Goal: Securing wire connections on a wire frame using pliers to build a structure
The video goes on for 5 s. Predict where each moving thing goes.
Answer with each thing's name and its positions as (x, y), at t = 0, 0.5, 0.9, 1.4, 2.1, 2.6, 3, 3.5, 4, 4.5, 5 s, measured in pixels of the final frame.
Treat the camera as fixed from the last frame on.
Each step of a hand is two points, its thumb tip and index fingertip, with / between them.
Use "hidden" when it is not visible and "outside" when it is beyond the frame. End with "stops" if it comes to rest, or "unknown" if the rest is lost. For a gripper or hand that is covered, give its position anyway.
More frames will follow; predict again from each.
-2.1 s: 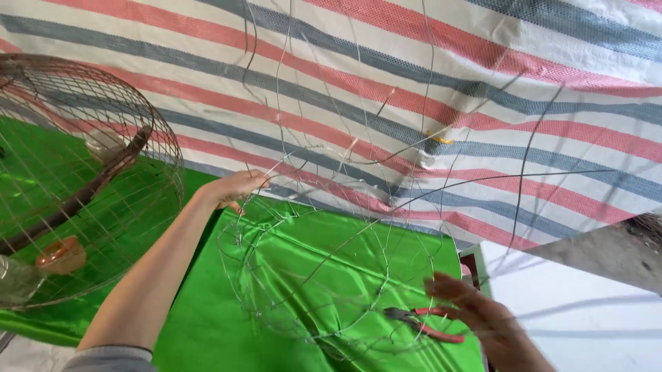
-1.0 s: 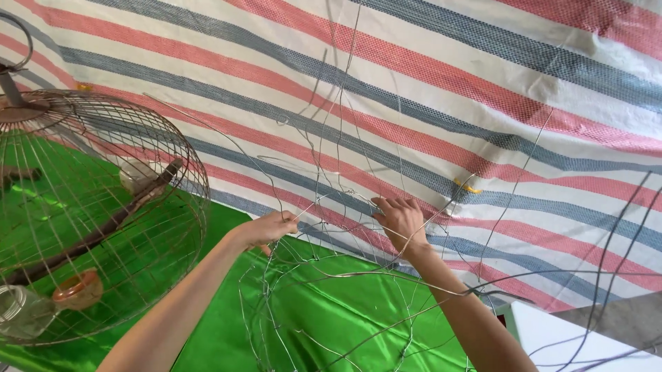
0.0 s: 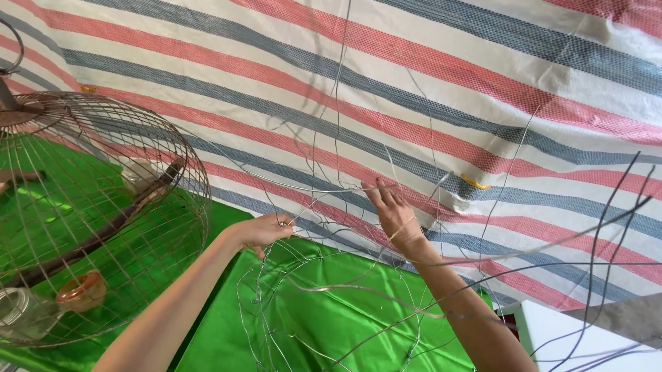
right hand: (382, 202)/(364, 183) (393, 203)/(368, 185) (388, 210)/(372, 182) (389, 207)/(379, 183) (395, 207)/(377, 193) (420, 216)/(409, 193) (397, 210)/(400, 199) (398, 201)/(394, 198) (399, 203)/(394, 202) (405, 197)/(397, 209) (404, 196)/(397, 210)

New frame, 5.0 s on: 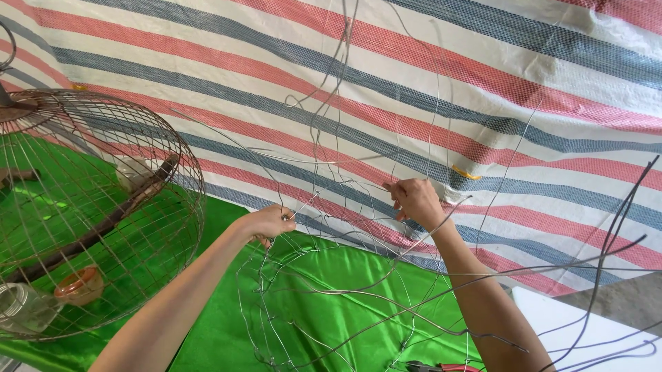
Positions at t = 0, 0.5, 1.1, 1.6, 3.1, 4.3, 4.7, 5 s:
silver wire frame: (352, 275) (352, 275) (353, 275) (354, 275) (367, 294) stops
left hand: (293, 228)/(289, 225) (292, 230)/(291, 227) (292, 230)/(290, 226) (299, 228)/(293, 224) (303, 226)/(292, 210) (208, 255)/(217, 249) (222, 286)/(226, 282) (219, 293)/(224, 287)
right hand: (396, 187)/(390, 201) (396, 185)/(390, 203) (395, 183)/(391, 204) (397, 180)/(394, 192) outside/(487, 335) outside outside/(465, 371) outside/(476, 362)

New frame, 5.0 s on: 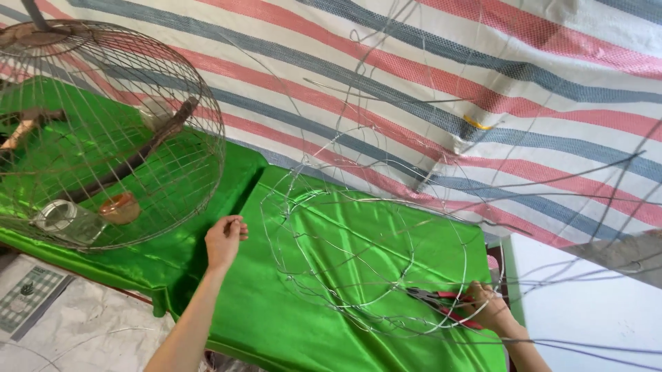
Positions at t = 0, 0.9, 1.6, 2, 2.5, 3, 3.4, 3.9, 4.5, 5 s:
red-handled pliers: (441, 303) (441, 301) (553, 294) (598, 298) (560, 267) (584, 254) (543, 214) (535, 202) (535, 223) (474, 190)
left hand: (238, 223)/(242, 218) (235, 223)/(238, 219) (226, 205)/(231, 199) (302, 255)/(282, 292) (559, 338)/(572, 309) (589, 322)/(607, 314) outside (282, 157)/(289, 161) (324, 281)/(357, 241) (405, 176)/(405, 177)
right hand: (460, 305)/(468, 295) (454, 301)/(454, 305) (575, 309)/(558, 291) (644, 331)/(603, 288) (584, 289)/(577, 287) (594, 261)/(568, 247) (529, 223)/(521, 216) (534, 214)/(527, 214) (536, 237)/(531, 243) (483, 203)/(470, 193)

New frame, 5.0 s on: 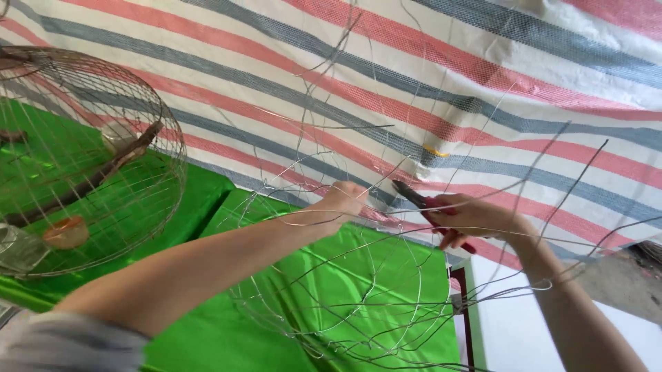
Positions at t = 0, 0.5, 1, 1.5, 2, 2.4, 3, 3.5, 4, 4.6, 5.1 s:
red-handled pliers: (427, 210) (407, 181) (414, 158) (411, 161) (410, 164) (406, 164) stops
left hand: (363, 197)/(364, 198) (366, 159)/(362, 172) (367, 162)/(371, 170) (365, 157)/(375, 169) (365, 156)/(376, 169) (364, 156)/(376, 169) (361, 154)/(372, 168) stops
right hand: (433, 222)/(424, 213) (413, 191)/(411, 183) (408, 179)/(413, 161) (412, 174)/(415, 156) (408, 176)/(413, 158) (406, 176)/(412, 157) stops

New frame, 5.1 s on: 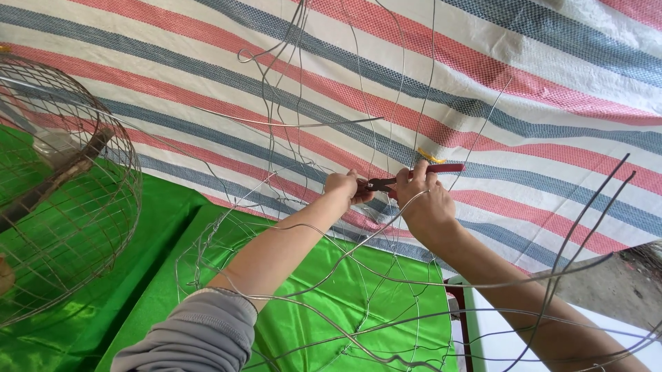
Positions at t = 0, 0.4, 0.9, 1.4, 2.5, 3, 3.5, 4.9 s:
left hand: (348, 169)/(363, 184) (348, 169)/(363, 184) (349, 168)/(363, 183) (347, 169)/(362, 183) (351, 168)/(363, 183) (346, 169)/(361, 180) (351, 167)/(363, 179) (366, 174)/(376, 183)
right hand: (407, 199)/(407, 175) (403, 205)/(409, 181) (408, 195)/(404, 171) (410, 195)/(405, 172) (385, 202)/(412, 200) (384, 195)/(404, 207) (384, 193)/(399, 201) (403, 204)/(407, 205)

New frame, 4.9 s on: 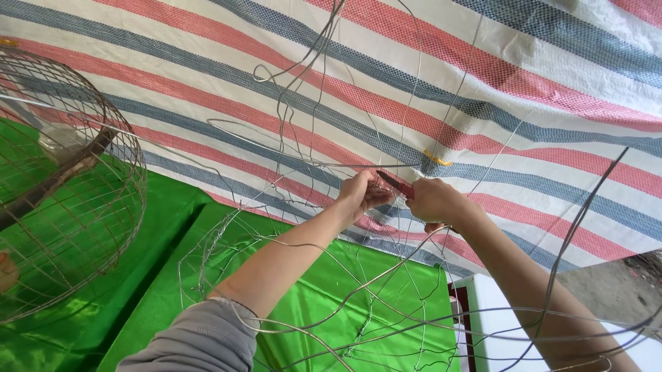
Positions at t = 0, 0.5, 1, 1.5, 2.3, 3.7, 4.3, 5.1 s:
right hand: (409, 205)/(413, 206) (425, 211)/(430, 203) (423, 191)/(433, 180) (419, 198)/(427, 178) (417, 200)/(422, 177) (415, 195)/(417, 172) (422, 194)/(415, 172) (414, 186)/(412, 170)

